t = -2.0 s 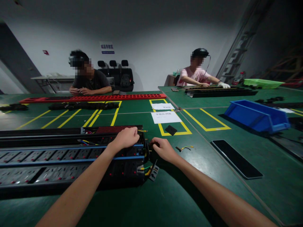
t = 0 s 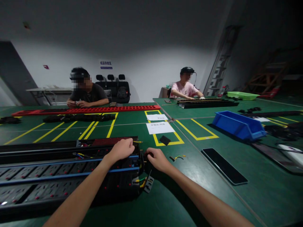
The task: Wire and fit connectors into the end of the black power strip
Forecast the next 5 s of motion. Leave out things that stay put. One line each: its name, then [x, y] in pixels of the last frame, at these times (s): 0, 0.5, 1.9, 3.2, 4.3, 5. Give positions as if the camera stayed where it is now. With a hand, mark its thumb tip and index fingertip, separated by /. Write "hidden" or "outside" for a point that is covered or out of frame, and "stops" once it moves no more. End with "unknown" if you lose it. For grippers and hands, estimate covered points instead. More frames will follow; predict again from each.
short yellow wire with black connector: [178, 158] hidden [173, 154] [167, 159] [161, 160] [150, 141]
right hand: [150, 156]/[145, 157] [156, 158]/[150, 161] [169, 153]/[163, 152] [163, 150]/[163, 151] [160, 154]/[159, 152] [147, 142]/[145, 141]

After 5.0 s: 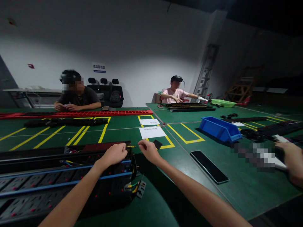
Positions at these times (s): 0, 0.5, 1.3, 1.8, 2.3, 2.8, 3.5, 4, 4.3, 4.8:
short yellow wire with black connector: [143, 146] [144, 148] [142, 148] [142, 149] [144, 148] [144, 148] [139, 148] [139, 148] [138, 149] [137, 149]
right hand: [140, 147]/[139, 146] [141, 146]/[139, 146] [141, 148]/[138, 148] [141, 149]/[138, 148] [142, 147]/[139, 147] [141, 148]/[139, 147] [138, 152]/[136, 146] [138, 149]/[136, 145] [138, 149]/[136, 149] [138, 151]/[135, 151]

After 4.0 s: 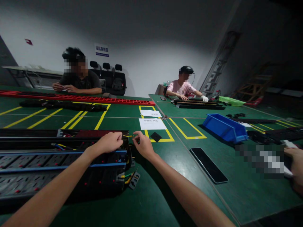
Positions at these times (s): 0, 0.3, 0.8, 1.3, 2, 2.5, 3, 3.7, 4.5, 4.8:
right hand: [134, 140]/[133, 135] [134, 139]/[132, 139] [134, 141]/[131, 141] [134, 141]/[130, 140] [134, 140]/[132, 140] [134, 140]/[134, 139] [134, 138]/[135, 139] [134, 141]/[130, 137] [134, 141]/[130, 137] [134, 141]/[129, 139]

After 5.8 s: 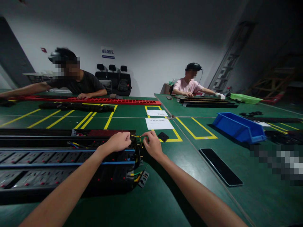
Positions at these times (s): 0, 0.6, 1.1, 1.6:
right hand: [146, 138]/[143, 137] [154, 139]/[153, 133] [152, 137]/[151, 133] [152, 137]/[153, 136]

